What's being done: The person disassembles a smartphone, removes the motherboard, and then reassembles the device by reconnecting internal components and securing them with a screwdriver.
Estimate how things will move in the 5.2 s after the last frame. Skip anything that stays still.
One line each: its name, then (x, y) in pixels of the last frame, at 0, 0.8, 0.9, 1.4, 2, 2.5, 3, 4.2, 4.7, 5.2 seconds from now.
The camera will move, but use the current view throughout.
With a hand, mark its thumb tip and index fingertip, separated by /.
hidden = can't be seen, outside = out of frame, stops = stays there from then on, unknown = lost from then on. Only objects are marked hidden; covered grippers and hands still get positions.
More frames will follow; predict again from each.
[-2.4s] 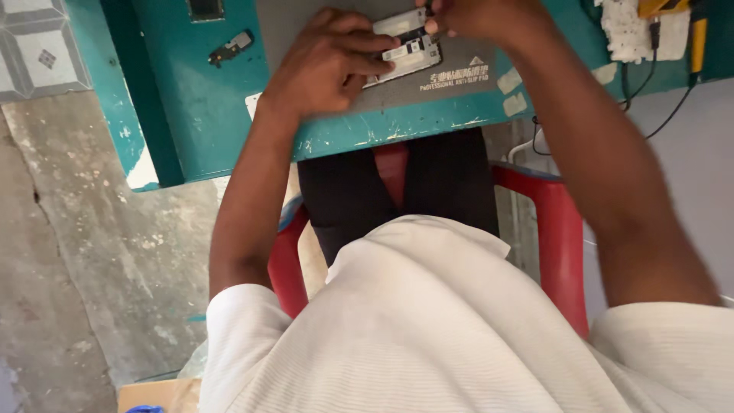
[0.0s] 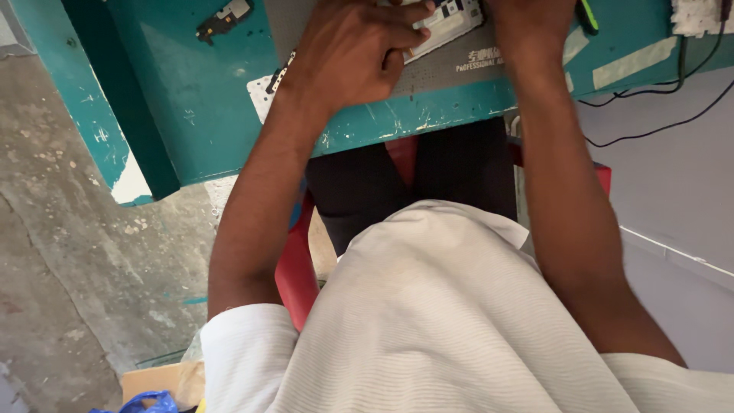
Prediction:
opened smartphone: (427, 28) (423, 31) (425, 32) (433, 11) (425, 10) (422, 16) (421, 16) (426, 15) stops
left hand: (387, 48)/(418, 42) (384, 48)/(422, 5) (382, 41)/outside (396, 59)/(376, 10) (397, 75)/(378, 1) (390, 55)/(379, 0) (398, 61)/(378, 2) (378, 53)/outside (386, 56)/outside (389, 57)/(378, 7)

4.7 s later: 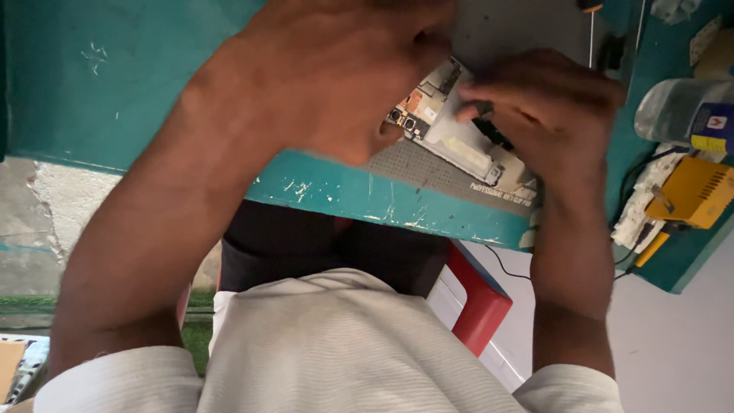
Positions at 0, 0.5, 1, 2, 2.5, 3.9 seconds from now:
opened smartphone: (461, 124) (463, 125) (463, 129) (454, 111) stops
left hand: (392, 126)/(428, 66) (395, 133)/(421, 75) (423, 103)/(439, 73) (467, 124)/(482, 99) (462, 131)/(476, 107) (483, 135)/(509, 134)
right hand: (476, 94)/(473, 86) (453, 105)/(466, 92) (465, 91)/(483, 83) (530, 143)/(515, 123) (524, 168)/(516, 122) (509, 154)/(523, 141)

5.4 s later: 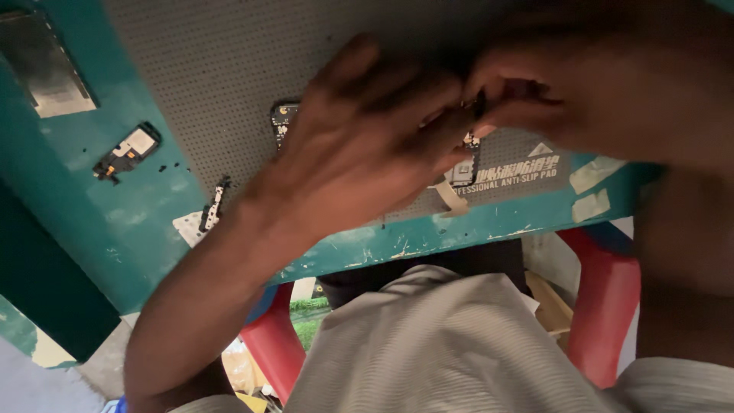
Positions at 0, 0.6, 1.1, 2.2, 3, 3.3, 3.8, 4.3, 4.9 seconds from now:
opened smartphone: (376, 143) (377, 140) (388, 138) (390, 138) (384, 137) (387, 140) (380, 140) stops
left hand: (459, 168)/(470, 115) (466, 161)/(463, 122) (469, 143)/(468, 117) (470, 145)/(474, 113) (464, 133)/(453, 120) (457, 135)/(460, 116) (449, 142)/(448, 132) (442, 136)/(444, 123) (442, 139)/(445, 128)
right hand: (479, 125)/(481, 95) (483, 131)/(498, 90) (477, 154)/(496, 133) (474, 148)/(491, 142) (462, 168)/(484, 153) (477, 157)/(502, 124) (485, 132)/(492, 122) (490, 121)/(493, 116) (495, 133)/(496, 130)

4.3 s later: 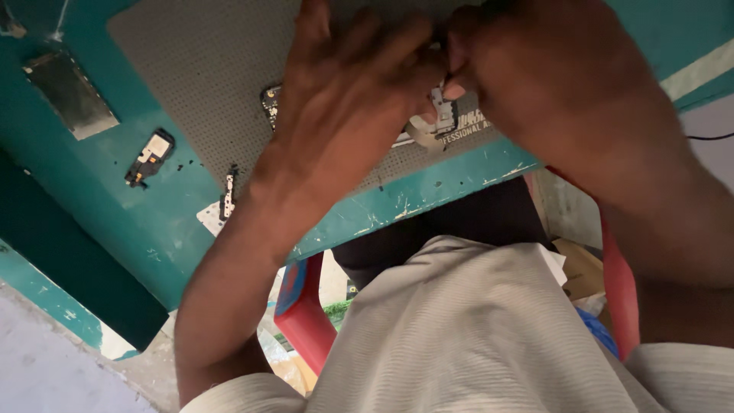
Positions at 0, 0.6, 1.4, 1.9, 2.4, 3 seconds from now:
opened smartphone: (360, 106) (356, 108) (362, 114) (354, 107) (351, 108) (346, 113)
green and black handled brush: (585, 4) (585, 4) (597, 46) (606, 78) (596, 139) (591, 129)
left hand: (421, 95)/(419, 82) (418, 97)/(419, 85) (434, 126)/(426, 86) (427, 118)/(423, 73) (423, 119)/(412, 72) (415, 110)/(406, 77)
right hand: (460, 70)/(463, 65) (468, 81)/(467, 78) (599, 38)/(592, 38) (573, 58)/(594, 55) (519, 119)/(512, 86) (524, 92)/(512, 86)

